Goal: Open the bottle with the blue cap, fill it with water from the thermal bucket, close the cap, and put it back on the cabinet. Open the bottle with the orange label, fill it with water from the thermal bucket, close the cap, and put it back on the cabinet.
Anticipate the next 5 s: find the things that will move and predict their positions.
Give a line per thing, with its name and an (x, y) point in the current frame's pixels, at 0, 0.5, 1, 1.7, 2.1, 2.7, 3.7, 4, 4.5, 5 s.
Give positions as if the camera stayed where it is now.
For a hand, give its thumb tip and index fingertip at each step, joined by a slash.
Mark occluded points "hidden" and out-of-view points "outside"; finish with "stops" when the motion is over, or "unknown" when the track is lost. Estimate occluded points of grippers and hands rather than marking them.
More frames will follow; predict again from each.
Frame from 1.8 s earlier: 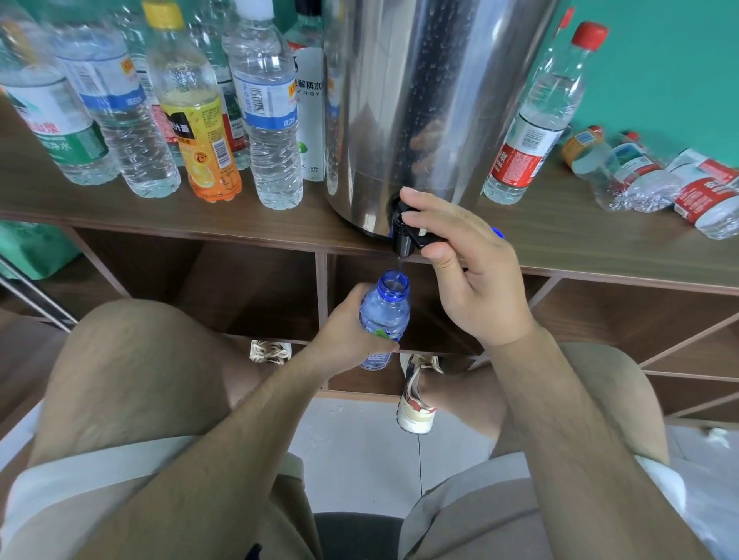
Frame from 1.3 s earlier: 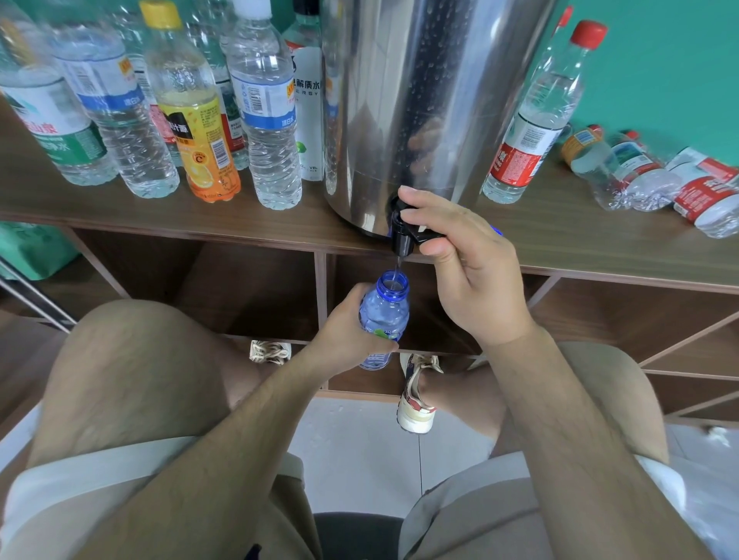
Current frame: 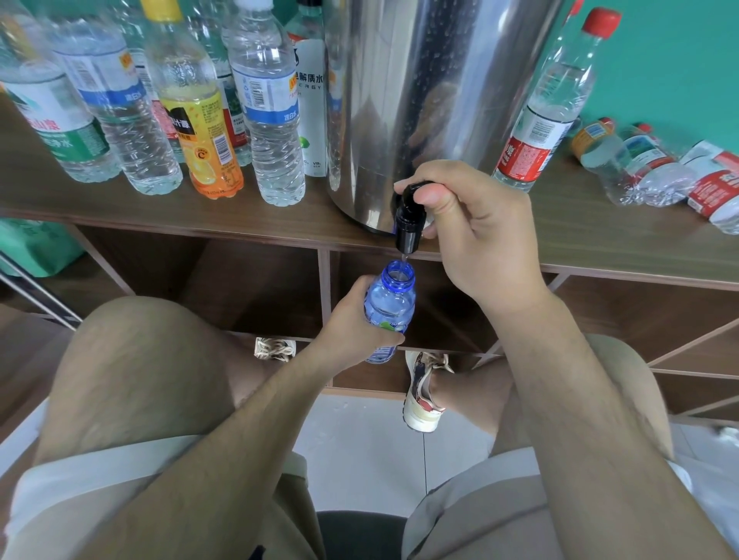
blue-labeled plastic bottle: (389, 312) (389, 310) (390, 309) (389, 310) (392, 324) (394, 331) (484, 296) (567, 191) (555, 151) (549, 155)
blue bottle cap: hidden hidden (497, 233) (436, 265) (426, 278) (451, 273) (534, 219) (630, 93) (601, 65) (601, 64)
black dispenser tap lever: (415, 197) (409, 181) (416, 178) stops
left hand: (401, 337)/(386, 286) (403, 337)/(387, 284) (407, 335)/(390, 280) (405, 337)/(390, 283) (405, 352)/(404, 300) (409, 361)/(413, 307) (510, 319)/(490, 254) (597, 216)/(578, 134) (546, 188)/(533, 106) (585, 235)/(600, 195)
right hand: (429, 175)/(413, 186) (417, 160)/(407, 173) (477, 228)/(498, 204) (420, 291)/(436, 245) (427, 296)/(412, 265) (424, 253)/(459, 285) (532, 174)/(558, 234) (620, 215)/(628, 172) (542, 205)/(579, 163) (626, 207)/(656, 180)

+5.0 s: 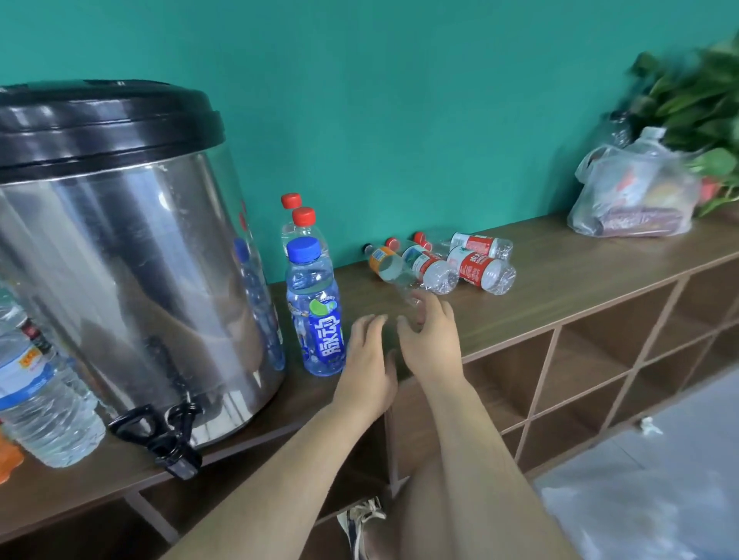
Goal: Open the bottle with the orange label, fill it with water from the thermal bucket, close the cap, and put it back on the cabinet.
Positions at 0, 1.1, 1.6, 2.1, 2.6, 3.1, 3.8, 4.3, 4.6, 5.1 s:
clear bottle with orange label: (396, 275) (408, 324) (303, 473) (241, 533) (220, 521) (210, 515) (226, 506) (204, 542) outside (237, 530)
black bottle cap: (368, 249) (377, 286) (271, 355) (251, 428) hidden hidden hidden (258, 459) (262, 452) (311, 395)
left hand: (388, 351)/(383, 315) (394, 368)/(421, 344) outside outside/(203, 531) outside/(201, 501) outside/(191, 499) (223, 559)/(213, 491) outside/(208, 538) outside (250, 559)/(232, 506)
right hand: (404, 317)/(415, 289) (409, 365)/(440, 353) outside outside/(205, 546) (276, 465)/(287, 530) (265, 462)/(287, 516) (277, 448)/(292, 510) (260, 482)/(226, 468) (270, 466)/(231, 463) (292, 402)/(304, 392)

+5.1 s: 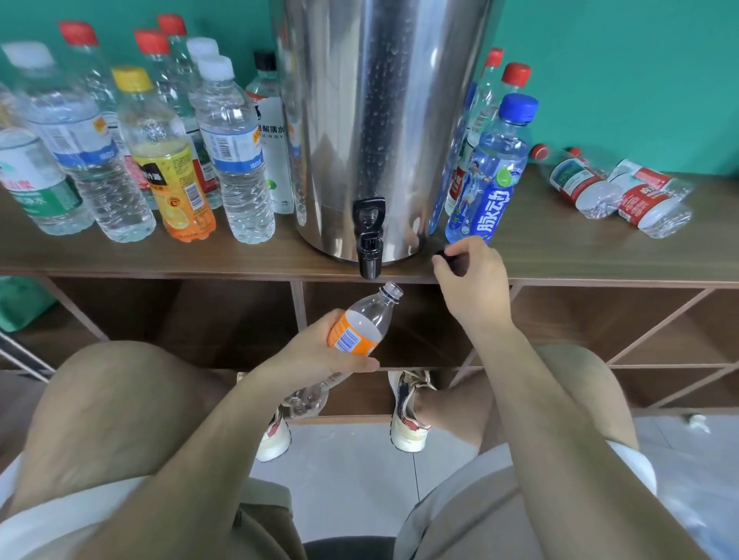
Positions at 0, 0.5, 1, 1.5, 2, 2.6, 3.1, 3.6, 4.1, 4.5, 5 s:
clear bottle with orange label: (344, 346) (345, 333) (360, 328) (360, 331) stops
black bottle cap: (453, 261) (431, 246) hidden hidden hidden hidden hidden hidden hidden hidden hidden
black dispenser tap lever: (368, 214) (368, 214) (370, 213) (369, 239) (379, 256) stops
left hand: (378, 362)/(361, 323) (371, 345)/(341, 303) (383, 342)/(353, 298) (385, 345)/(354, 299) stops
right hand: (438, 260)/(449, 256) (446, 242)/(447, 217) (372, 224)/(363, 215) (409, 251)/(384, 238) (395, 267)/(381, 252) (398, 264)/(379, 251) (399, 263)/(380, 249) (393, 267)/(381, 250) (402, 279)/(381, 251) (402, 269)/(380, 253) (406, 264)/(379, 251)

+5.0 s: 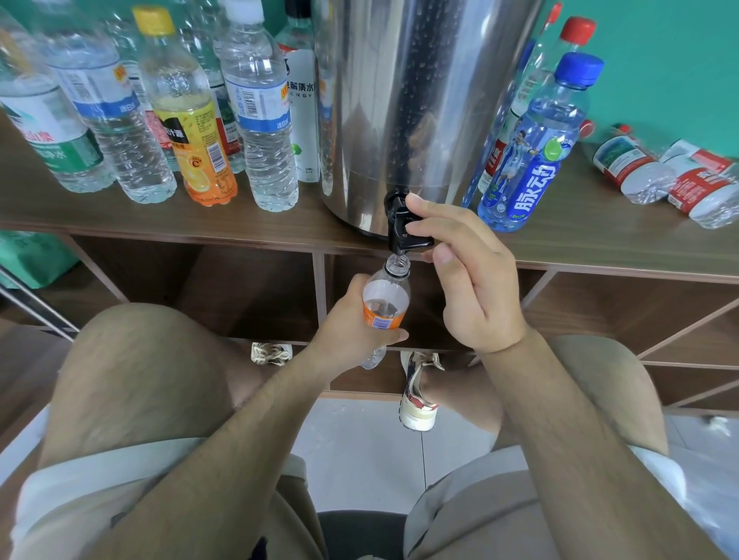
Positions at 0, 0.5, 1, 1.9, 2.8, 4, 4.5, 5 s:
right hand: (442, 240)/(413, 224) (440, 240)/(411, 224) (432, 240)/(410, 223) (433, 239)/(410, 222) (420, 239)/(410, 220) stops

